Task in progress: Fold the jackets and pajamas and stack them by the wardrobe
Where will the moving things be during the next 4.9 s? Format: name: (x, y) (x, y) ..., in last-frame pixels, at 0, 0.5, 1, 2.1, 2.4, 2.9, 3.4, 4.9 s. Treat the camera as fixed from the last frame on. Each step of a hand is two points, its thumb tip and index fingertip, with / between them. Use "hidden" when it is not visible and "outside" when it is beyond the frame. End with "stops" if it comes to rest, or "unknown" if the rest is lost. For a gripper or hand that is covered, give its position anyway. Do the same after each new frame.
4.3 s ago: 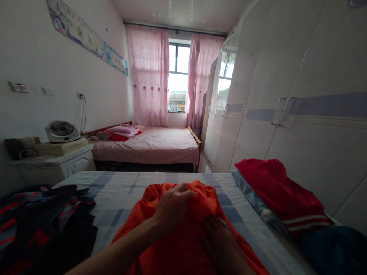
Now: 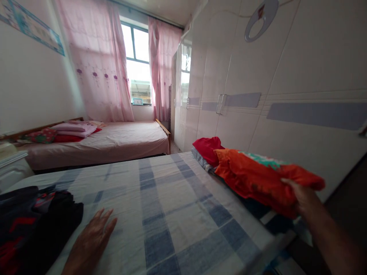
orange hooded jacket: (264, 180) (263, 189) (228, 166) stops
black jacket with red and grey print: (34, 225) (34, 225) (34, 225) (34, 225) (34, 225) outside outside (48, 258)
left hand: (109, 229)/(114, 218) (105, 233)/(115, 224) (112, 226)/(116, 217) (109, 223)/(111, 212) (91, 219)/(94, 207) outside outside (88, 171)/(94, 167)
right hand: (282, 168)/(279, 165) (279, 193)/(281, 191) unknown

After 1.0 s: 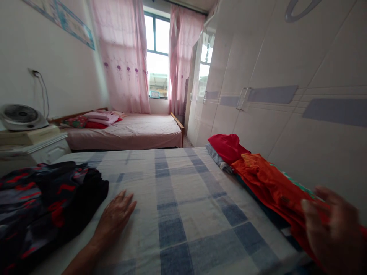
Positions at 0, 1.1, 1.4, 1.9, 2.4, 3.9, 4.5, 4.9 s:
black jacket with red and grey print: (46, 202) (46, 202) (46, 202) (35, 218) (22, 209) (118, 210) (143, 209) (152, 213)
left hand: (131, 205)/(134, 198) (129, 202)/(130, 193) (115, 196)/(118, 186) outside outside (120, 151)/(123, 149) (99, 201)/(114, 176) (94, 181)/(104, 182)

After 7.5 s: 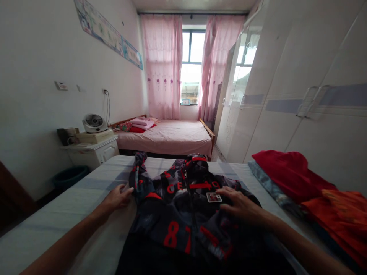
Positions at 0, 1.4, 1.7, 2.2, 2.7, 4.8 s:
black jacket with red and grey print: (192, 222) (194, 210) (195, 215) (192, 215) (194, 217) (204, 219)
left hand: (134, 186)/(128, 185) (159, 160)/(158, 162) (144, 166)/(138, 167) (91, 187)/(102, 181) (97, 175)/(99, 171) unknown
right hand: (224, 205)/(214, 192) (229, 162)/(229, 163) (224, 187)/(220, 180) (226, 201)/(222, 197) (226, 202)/(222, 197) outside

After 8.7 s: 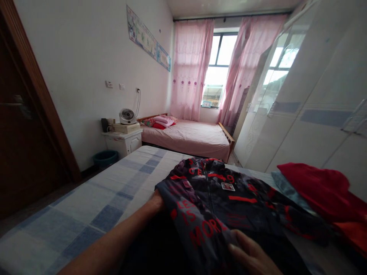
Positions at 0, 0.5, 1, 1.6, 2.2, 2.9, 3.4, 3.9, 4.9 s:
black jacket with red and grey print: (212, 218) (214, 222) (209, 211) (204, 195) (208, 201) (211, 213) (214, 210) (216, 207) (207, 218)
left hand: (180, 195)/(182, 189) (160, 204)/(164, 208) (159, 202)/(166, 194) (155, 198)/(161, 200) (163, 198)/(166, 188) (202, 211)/(206, 200) (212, 239)/(219, 221) unknown

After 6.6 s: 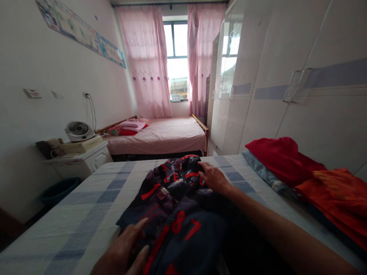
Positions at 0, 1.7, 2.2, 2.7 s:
black jacket with red and grey print: (183, 218) hidden (182, 195) (184, 203)

